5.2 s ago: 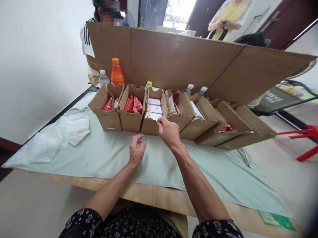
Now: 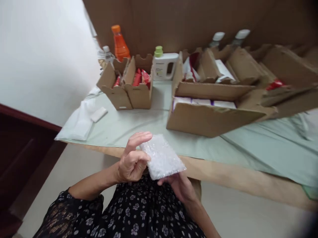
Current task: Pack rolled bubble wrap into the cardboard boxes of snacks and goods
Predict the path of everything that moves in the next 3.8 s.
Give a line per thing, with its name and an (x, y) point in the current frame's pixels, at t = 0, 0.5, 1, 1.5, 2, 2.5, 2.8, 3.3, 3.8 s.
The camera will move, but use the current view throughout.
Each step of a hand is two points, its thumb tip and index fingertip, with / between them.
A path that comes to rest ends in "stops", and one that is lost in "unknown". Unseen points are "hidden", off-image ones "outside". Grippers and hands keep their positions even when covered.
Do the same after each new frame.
small bubble wrap sheet: (162, 157) (168, 146) (167, 145) (177, 150) (177, 154) (186, 148) (185, 148) (197, 157) (188, 162)
left hand: (144, 160)/(150, 160) (148, 144)/(154, 142) (162, 149)/(161, 149) (163, 152)/(160, 149) (152, 143)/(150, 143) (152, 146)/(149, 144) (161, 152)/(163, 146) (172, 162)/(176, 148) (156, 140)/(156, 140)
right hand: (181, 163)/(166, 156) (188, 149)/(187, 146) (178, 148)/(177, 144) (190, 155)/(190, 158) (206, 155)/(206, 158) (210, 159)/(231, 147) (210, 157)/(205, 148) (224, 167)/(220, 163) (230, 155)/(227, 158)

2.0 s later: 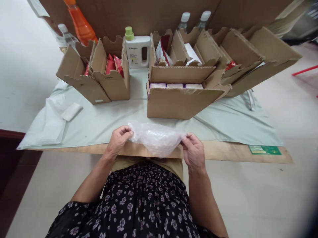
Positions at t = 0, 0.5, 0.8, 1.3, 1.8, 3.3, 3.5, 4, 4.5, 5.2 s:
small bubble wrap sheet: (157, 138) (165, 131) (164, 132) (174, 138) (167, 144) (161, 140) stops
left hand: (133, 133)/(131, 134) (133, 136)/(131, 134) (143, 140)/(145, 134) (154, 146)/(157, 133) (136, 129)/(136, 129) (151, 136)/(149, 123) (149, 136)/(147, 124) (155, 141)/(155, 129) (137, 157)/(138, 141) (135, 154)/(141, 146)
right hand: (180, 134)/(182, 137) (185, 138)/(200, 123) (186, 136)/(181, 129) (195, 141)/(192, 139) (199, 131)/(198, 134) (158, 131)/(158, 122) (181, 133)/(186, 124) (168, 140)/(170, 131) (198, 161)/(202, 152) (188, 160)/(184, 152)

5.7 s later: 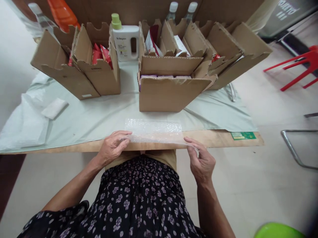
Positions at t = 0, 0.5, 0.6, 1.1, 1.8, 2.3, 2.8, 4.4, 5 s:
cardboard box of white and purple packs: (170, 85) (170, 85) (170, 85) (170, 85) (170, 85) (170, 85) (170, 85) (176, 86) (178, 79)
small bubble wrap sheet: (155, 134) (151, 133) (151, 132) (152, 134) (154, 142) (177, 97) (173, 73) (129, 43) (129, 43)
left hand: (129, 141)/(131, 141) (127, 130)/(127, 132) (126, 130)/(126, 128) (125, 130)/(126, 131) (127, 132)/(129, 124) (122, 83)/(131, 87) (147, 61)/(147, 69) unknown
right hand: (187, 146)/(184, 143) (177, 129)/(177, 131) (176, 130)/(176, 132) (174, 130)/(174, 130) (178, 145)/(174, 137) (224, 88)/(227, 90) (202, 70)/(197, 74) (187, 93)/(186, 93) (186, 94)/(188, 88)

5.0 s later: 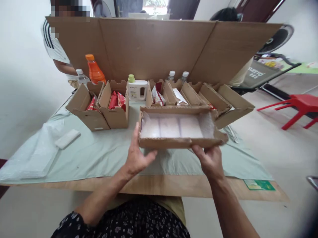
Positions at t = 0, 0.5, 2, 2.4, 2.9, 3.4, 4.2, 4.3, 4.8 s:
cardboard box of white and purple packs: (178, 129) (134, 136) (137, 97) stops
cardboard box of red snack bags: (115, 106) (115, 106) (115, 106) (115, 106) (115, 106) (112, 103) (120, 135) (134, 143) (159, 142)
left hand: (153, 147)/(136, 123) (131, 163)/(109, 147) (149, 136)/(146, 125) (145, 157)/(148, 149) (141, 158)/(146, 153) (123, 143)/(118, 134) (107, 152)/(95, 143) (111, 153)/(99, 142) (133, 152)/(130, 139)
right hand: (186, 141)/(187, 133) (155, 126)/(154, 115) (155, 127)/(151, 125) (153, 126)/(151, 124) (146, 129)/(150, 122) (118, 114)/(116, 105) (145, 145)/(143, 144) (167, 147)/(164, 144) (174, 158)/(174, 154)

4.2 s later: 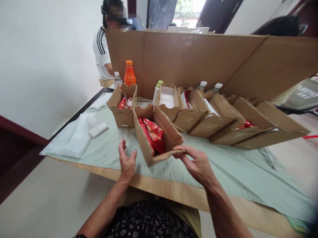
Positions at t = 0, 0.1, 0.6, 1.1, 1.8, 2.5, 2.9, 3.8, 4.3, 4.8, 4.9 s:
cardboard box of red snack bags: (155, 136) (166, 146) (189, 150) (195, 135) stops
long bubble wrap sheet: (79, 136) (79, 136) (79, 136) (79, 136) (79, 136) (83, 128) (106, 126) (139, 158) (143, 158) (150, 160) (151, 160)
left hand: (133, 149)/(123, 139) (136, 150)/(127, 139) (156, 155)/(154, 141) (155, 154)/(157, 147) (104, 138)/(104, 132) (91, 128)/(88, 121) (109, 134)/(114, 130) (161, 166)/(163, 166) (165, 174)/(166, 173) (160, 164)/(163, 165) (161, 163)/(163, 165)
right hand: (177, 150)/(173, 149) (199, 157)/(195, 153) (201, 170)/(199, 166) (199, 162)/(200, 161) (198, 158)/(200, 161) (199, 158)/(202, 161) (199, 158)/(199, 159) (178, 170)/(176, 163) (180, 172)/(177, 172) (191, 177)/(188, 175) (193, 175)/(189, 173)

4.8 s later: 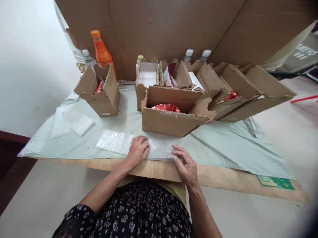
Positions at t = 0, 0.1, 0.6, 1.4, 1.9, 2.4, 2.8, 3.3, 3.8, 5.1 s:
long bubble wrap sheet: (136, 145) (136, 145) (138, 145) (136, 145) (139, 145) (148, 151) (157, 150) (153, 164) (151, 161) (145, 160)
left hand: (147, 147)/(149, 147) (147, 146)/(149, 148) (148, 145)/(151, 148) (152, 145)/(158, 139) (151, 140)/(154, 141) (138, 147)/(139, 147) (124, 147)/(125, 151) (129, 161)/(131, 157) (140, 161)/(141, 147) (107, 178)/(105, 172)
right hand: (174, 155)/(171, 154) (176, 153)/(173, 152) (171, 149)/(172, 138) (167, 144)/(164, 143) (171, 147)/(168, 146) (182, 152)/(182, 153) (200, 165)/(202, 167) (197, 173)/(191, 169) (166, 166)/(168, 153) (184, 191)/(182, 188)

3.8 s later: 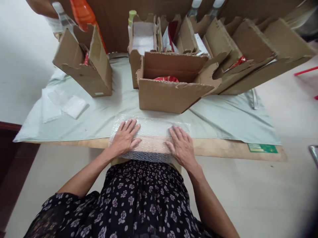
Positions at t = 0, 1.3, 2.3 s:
long bubble wrap sheet: (151, 138) (145, 138) (145, 148)
left hand: (140, 139)/(141, 126) (110, 155)/(108, 150) (113, 150)/(120, 149)
right hand: (166, 141)/(167, 129) (182, 161)/(180, 159) (195, 165)/(187, 157)

